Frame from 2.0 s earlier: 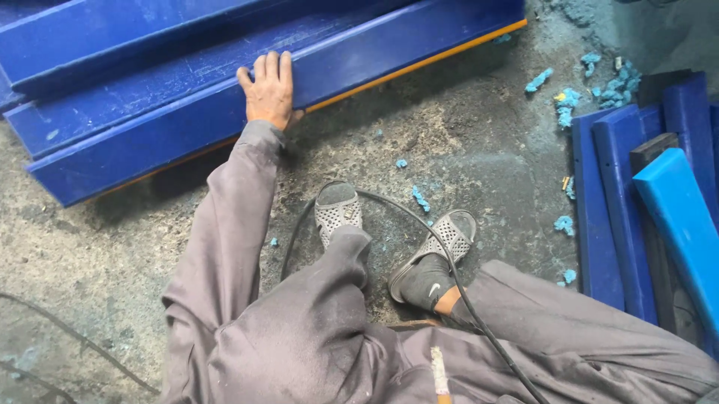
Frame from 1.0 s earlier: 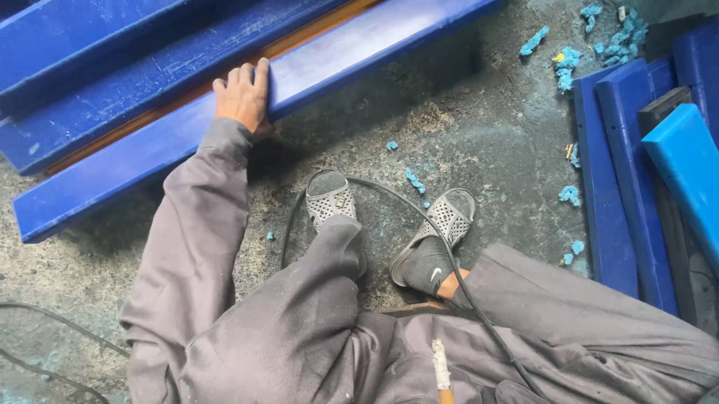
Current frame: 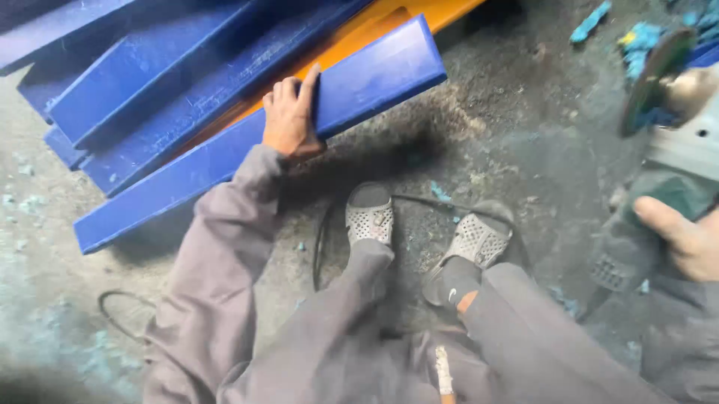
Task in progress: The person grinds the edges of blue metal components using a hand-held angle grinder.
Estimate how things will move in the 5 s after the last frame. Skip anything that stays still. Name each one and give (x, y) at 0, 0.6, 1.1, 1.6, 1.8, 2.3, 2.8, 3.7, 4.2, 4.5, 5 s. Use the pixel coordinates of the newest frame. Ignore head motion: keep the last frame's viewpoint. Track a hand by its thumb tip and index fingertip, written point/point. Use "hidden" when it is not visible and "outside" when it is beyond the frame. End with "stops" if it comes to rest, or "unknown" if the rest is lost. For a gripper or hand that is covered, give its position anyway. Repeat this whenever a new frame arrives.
long blue tapered bar: (275, 132) (281, 168) (290, 168) (286, 179) (298, 174) (302, 185) (327, 156) (318, 170) (344, 178) (372, 175) (353, 193)
angle grinder with green disc: (668, 174) (498, 179) (490, 184) (482, 199) (497, 204) (501, 200) (591, 201) (563, 195) (549, 163) (587, 154) (470, 170)
left hand: (309, 124)/(311, 63) (269, 195)/(310, 142) (269, 199)/(313, 148) (273, 206)/(314, 157) (268, 205)/(314, 160) (279, 214)/(323, 166) (371, 140)/(374, 93) (293, 215)/(256, 178) (316, 233)/(288, 187) (298, 248)/(275, 205) (296, 260)/(274, 208)
right hand: (621, 206)/(628, 188) (492, 216)/(499, 147) (485, 211)/(478, 161) (482, 234)/(479, 173) (488, 227)/(490, 183) (493, 225)/(491, 182) (580, 220)/(574, 197) (564, 224)/(562, 201) (542, 179)/(555, 155) (567, 169)/(585, 135) (458, 203)/(481, 150)

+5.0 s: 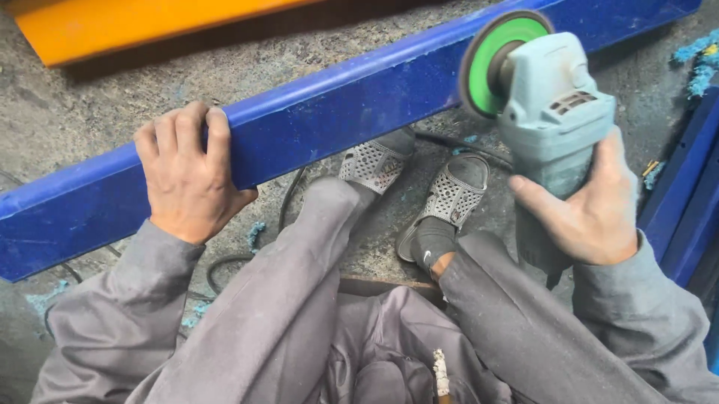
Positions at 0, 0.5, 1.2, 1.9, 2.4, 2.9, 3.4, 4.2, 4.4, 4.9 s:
long blue tapered bar: (348, 110) (336, 115) (334, 98) (351, 62) (366, 58) (348, 25) (380, 72) (408, 63) (416, 59) (414, 53)
angle grinder with green disc: (550, 140) (452, 126) (684, 41) (716, 130) (697, 169) (673, 163) (682, 167) (690, 65) outside (557, 96)
left hand: (248, 190)/(220, 112) (253, 202)/(227, 116) (245, 197)/(211, 112) (232, 159)/(206, 66) (219, 168)/(230, 115) (227, 102)/(206, 42) (337, 123)/(342, 72) (391, 90)/(391, 62) (389, 91)/(389, 65) (386, 85)/(392, 53)
right hand: (516, 180)/(576, 115) (437, 174)/(479, 111) (684, 17)/(715, 4) (714, 143)/(715, 111) (689, 184)/(692, 148) (660, 179)/(666, 146) (656, 185)/(701, 136) (645, 93)/outside outside (535, 142)/(599, 86)

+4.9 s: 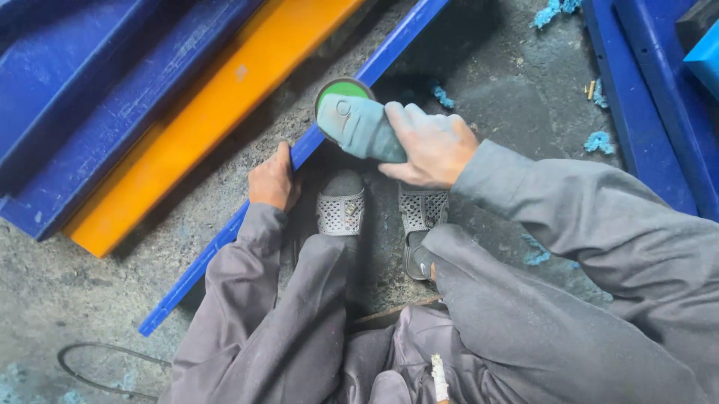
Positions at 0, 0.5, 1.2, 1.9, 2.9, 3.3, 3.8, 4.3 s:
long blue tapered bar: (306, 144) (311, 142) (309, 129) (317, 143) (308, 133) (305, 122) (317, 129) (287, 171)
angle grinder with green disc: (376, 129) (591, 39) (419, 95) hidden (565, 13) (498, 21) (373, 132) (268, 223)
left hand: (299, 173)/(288, 153) (300, 175)/(287, 156) (299, 166)/(283, 149) (303, 172)/(289, 158) (299, 157)/(289, 139) (219, 232)/(208, 220) (227, 245)/(216, 233) (222, 245)/(214, 239)
right hand: (387, 165)/(401, 107) outside (418, 131)/(445, 73) unknown

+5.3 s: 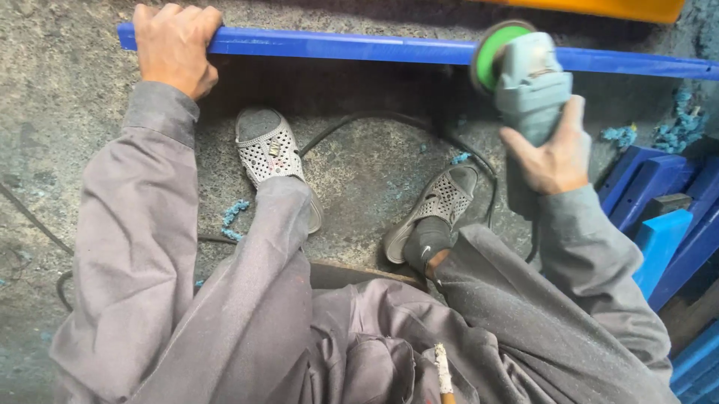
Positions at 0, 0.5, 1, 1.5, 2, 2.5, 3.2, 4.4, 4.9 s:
long blue tapered bar: (421, 50) (421, 45) (436, 49) (424, 45) (444, 46) (414, 52) (383, 77) (399, 67) (465, 36)
angle grinder with green disc: (530, 107) (457, 99) (609, 114) (474, 95) (680, 130) (467, 106) (236, 97) (449, 101) (679, 197)
left hand: (197, 57)/(206, 43) (198, 56)/(203, 43) (205, 53)/(211, 35) (195, 50)/(204, 42) (193, 48)/(200, 34) (208, 63)/(188, 44) (213, 58)/(191, 33) (201, 62)/(174, 38) (154, 45)/(142, 16)
right hand: (505, 134)/(556, 109) (440, 138)/(483, 95) (575, 135)/(628, 122) (457, 133)/(503, 89) (640, 154)/(710, 139) (447, 132)/(493, 95) (246, 137)/(258, 76) (429, 129)/(474, 98) (718, 190)/(695, 181)

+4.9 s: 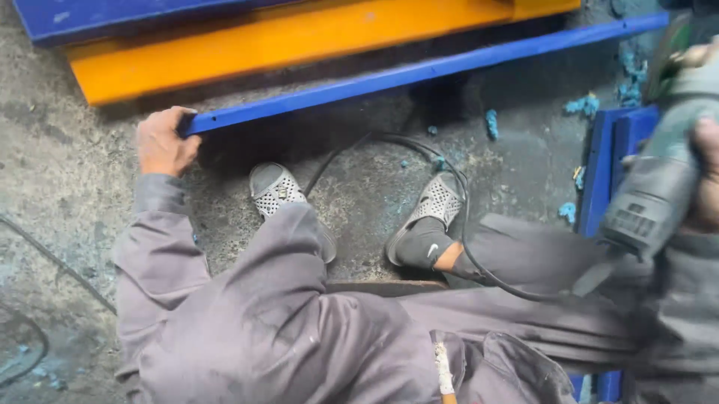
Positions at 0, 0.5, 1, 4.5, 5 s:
long blue tapered bar: (421, 72) (451, 38) (380, 70) (417, 48) (410, 66)
angle grinder with green disc: (672, 146) outside (717, 304) hidden (528, 61)
left hand: (205, 126)/(198, 108) (424, 61)/(428, 15) (351, 89)/(365, 57) (428, 61)/(439, 39) (374, 80)/(379, 63)
right hand: (701, 125)/(679, 128) outside outside unknown

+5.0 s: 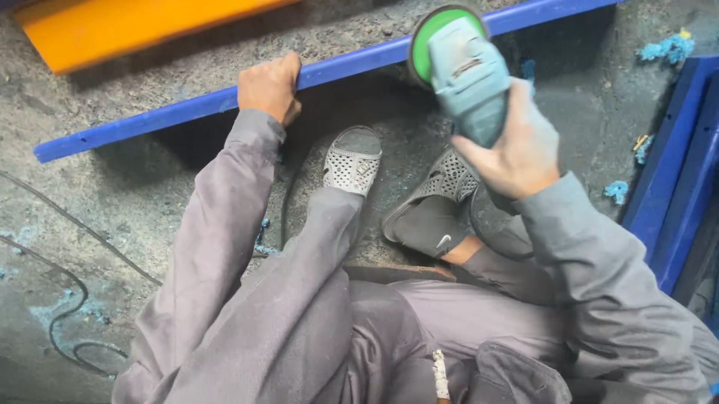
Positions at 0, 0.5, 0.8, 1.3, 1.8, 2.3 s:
long blue tapered bar: (337, 68) (335, 66) (341, 68) (355, 69) (360, 71) (363, 79)
angle grinder with green disc: (474, 99) (533, 67) (712, 56) (529, 85) (405, 105) outside
left hand: (292, 95)/(290, 75) (296, 90)/(293, 67) (294, 97)/(290, 74) (260, 110)/(249, 89) (232, 116)/(229, 100) (235, 135)/(229, 123)
right hand: (458, 138)/(508, 87) (504, 104)/(564, 66) (685, 72)/outside (500, 117)/(555, 73) (395, 140)/(426, 86) outside

